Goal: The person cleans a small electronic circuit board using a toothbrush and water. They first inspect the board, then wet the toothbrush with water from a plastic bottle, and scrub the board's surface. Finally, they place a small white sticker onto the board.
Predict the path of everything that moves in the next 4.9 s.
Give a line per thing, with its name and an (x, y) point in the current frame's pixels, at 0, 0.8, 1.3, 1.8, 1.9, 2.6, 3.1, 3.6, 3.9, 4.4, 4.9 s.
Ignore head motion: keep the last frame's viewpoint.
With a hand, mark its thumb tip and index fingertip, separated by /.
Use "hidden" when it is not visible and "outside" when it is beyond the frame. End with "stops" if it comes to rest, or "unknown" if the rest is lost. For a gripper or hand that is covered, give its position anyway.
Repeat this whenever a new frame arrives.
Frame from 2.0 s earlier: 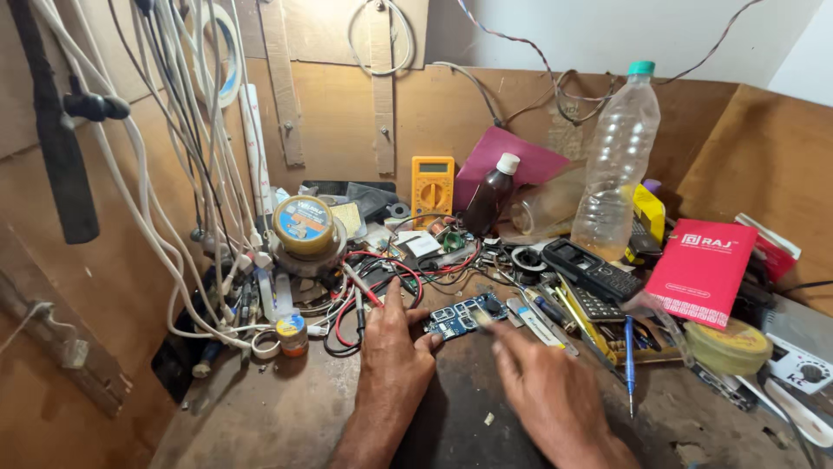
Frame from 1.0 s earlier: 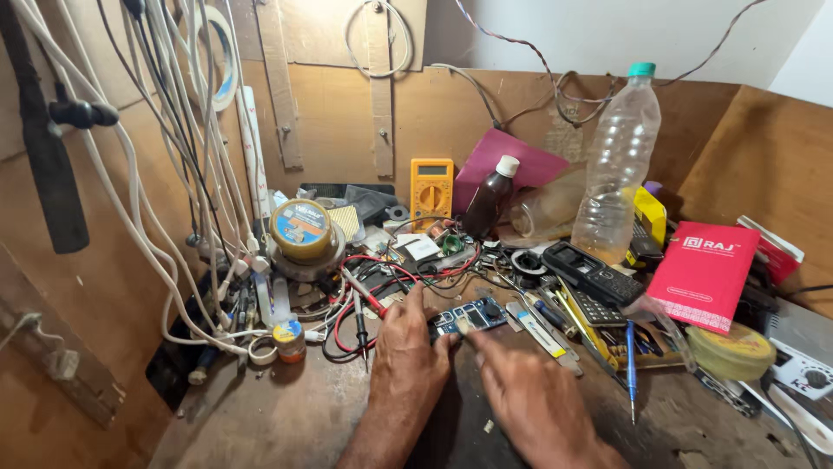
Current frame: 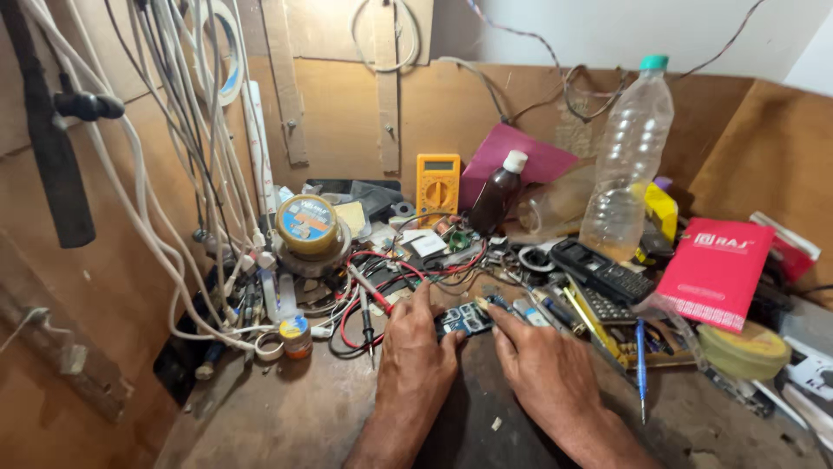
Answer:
green and white toothbrush: (491, 314) (470, 317) (483, 305) (466, 319) (478, 306) (487, 323) (476, 327) (517, 314) (530, 326) (526, 320) (489, 313)
right hand: (489, 340)/(483, 312) (484, 333)/(475, 297) (483, 328)/(475, 299) (480, 334)/(470, 306) (484, 333)/(474, 305) (491, 350)/(480, 317) (489, 348)/(480, 317) (503, 327)/(495, 306) (513, 335)/(507, 318) (516, 331)/(509, 311) (499, 331)/(489, 307)

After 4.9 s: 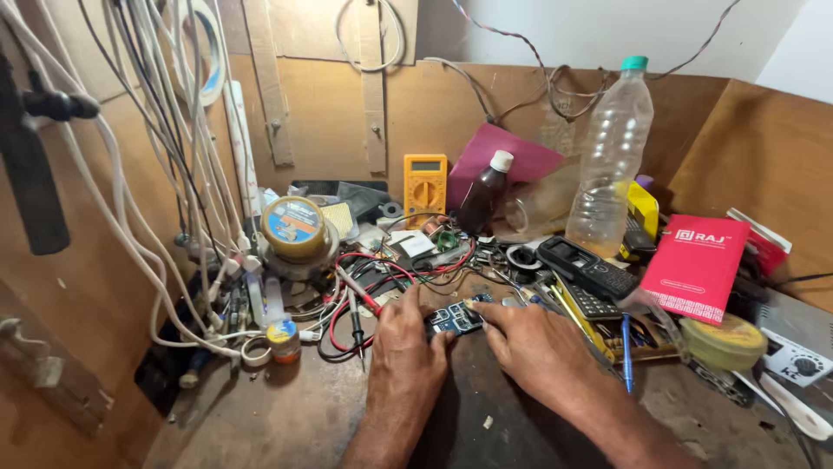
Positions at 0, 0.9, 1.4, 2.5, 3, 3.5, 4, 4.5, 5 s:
green and white toothbrush: (482, 313) (479, 318) (463, 320) (459, 309) (450, 315) (444, 323) (448, 315) (446, 314) (449, 329)
left hand: (448, 335)/(415, 283) (445, 334)/(416, 282) (446, 335)/(413, 285) (439, 336)/(399, 279) (436, 336)/(400, 278) (439, 335)/(401, 281) (439, 336)/(403, 281) (436, 335)/(402, 284) (436, 338)/(397, 284)
right hand: (491, 331)/(481, 307) (477, 328)/(473, 309) (472, 342)/(464, 317) (461, 335)/(450, 304) (457, 337)/(449, 310) (459, 337)/(447, 310) (451, 330)/(445, 306) (453, 333)/(446, 309) (450, 343)/(441, 317)

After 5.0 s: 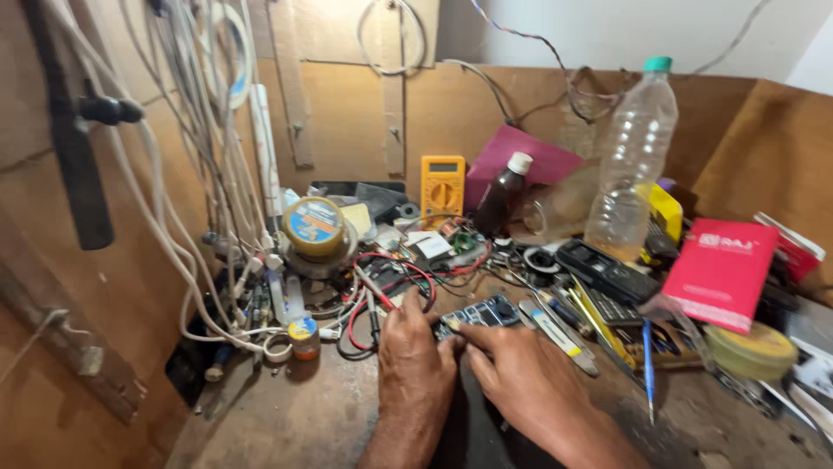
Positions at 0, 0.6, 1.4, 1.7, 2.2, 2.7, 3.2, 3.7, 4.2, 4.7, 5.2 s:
blue circuit board: (478, 317) (475, 317) (472, 314) (477, 311) (475, 319) (477, 318) (476, 319) (482, 320) (494, 316) (468, 313) (449, 309)
green and white toothbrush: (463, 332) (461, 334) (465, 309) (482, 343) (497, 333) (498, 334) (559, 366) (568, 381) (573, 384) (575, 383) (579, 391)
left hand: (450, 340)/(412, 286) (445, 338)/(407, 289) (456, 340)/(417, 292) (457, 342)/(414, 289) (459, 344)/(421, 298) (458, 345)/(418, 296) (460, 342)/(422, 297) (485, 345)/(465, 298) (500, 337)/(466, 293) (481, 304)/(469, 298) (428, 281)/(456, 286)
right hand: (464, 346)/(456, 320) (464, 342)/(455, 318) (473, 336)/(465, 313) (485, 348)/(472, 317) (500, 354)/(494, 322) (503, 368)/(490, 330) (557, 378)/(559, 348) (555, 384)/(567, 358) (559, 383)/(571, 359) (558, 383)/(569, 356) (565, 390)/(575, 367)

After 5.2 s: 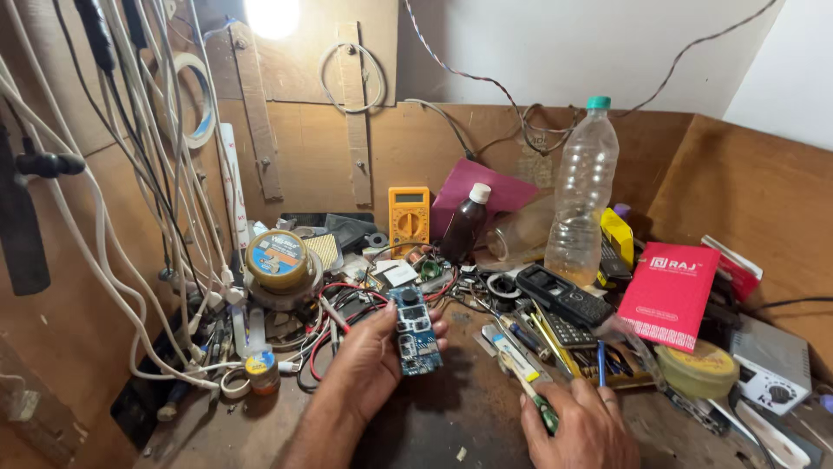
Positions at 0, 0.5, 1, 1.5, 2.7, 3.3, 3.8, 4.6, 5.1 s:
small metal plate with white sticker: (488, 343) (488, 343) (488, 343) (488, 343) (481, 337) (455, 390) stops
flat blade case with blue and yellow label: (512, 353) (503, 346) (500, 343) (540, 325) hidden (532, 332) stops
right hand: (529, 406)/(539, 383) (520, 342)/(529, 339) (507, 357)/(525, 349) (536, 329)/(548, 318) (471, 340)/(474, 320) (454, 396)/(456, 363) (401, 363)/(416, 303) (472, 308)/(471, 316) (407, 362)/(421, 283)

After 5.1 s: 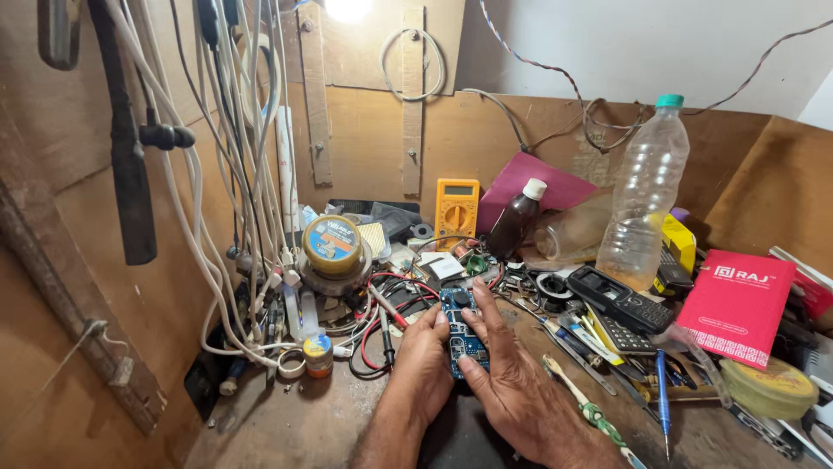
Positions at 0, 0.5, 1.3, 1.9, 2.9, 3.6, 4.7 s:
left hand: (444, 310)/(463, 297) (457, 316)/(466, 304) (450, 314)/(467, 301) (460, 317)/(470, 304) stops
right hand: (463, 360)/(482, 282) (532, 319)/(549, 279) (467, 361)/(469, 309) (509, 330)/(517, 306) (545, 324)/(559, 307) (463, 360)/(460, 316) (475, 354)/(467, 312)

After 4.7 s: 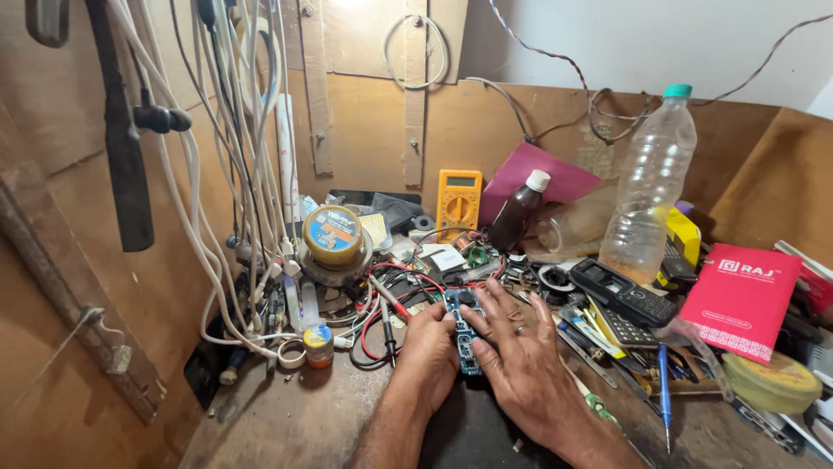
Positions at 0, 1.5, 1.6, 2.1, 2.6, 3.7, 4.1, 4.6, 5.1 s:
blue circuit board: (466, 331) (470, 327) (470, 323) (476, 329) (473, 329) (487, 318) (477, 321) stops
small metal plate with white sticker: (516, 389) (516, 389) (516, 389) (516, 389) (516, 389) (516, 389) (516, 389) (522, 385) (550, 353)
left hand: (461, 314)/(474, 300) (460, 306)/(476, 292) (460, 305)/(477, 291) (463, 311)/(479, 294) (464, 314)/(480, 294) (457, 291)/(476, 284) (446, 289)/(468, 288) stops
right hand: (477, 346)/(469, 303) (485, 349)/(488, 318) (484, 350)/(488, 317) (492, 334)/(494, 308) (483, 348)/(481, 307) (474, 350)/(497, 312) (551, 319)/(565, 326) (507, 407)/(535, 366) (543, 343)/(542, 325)

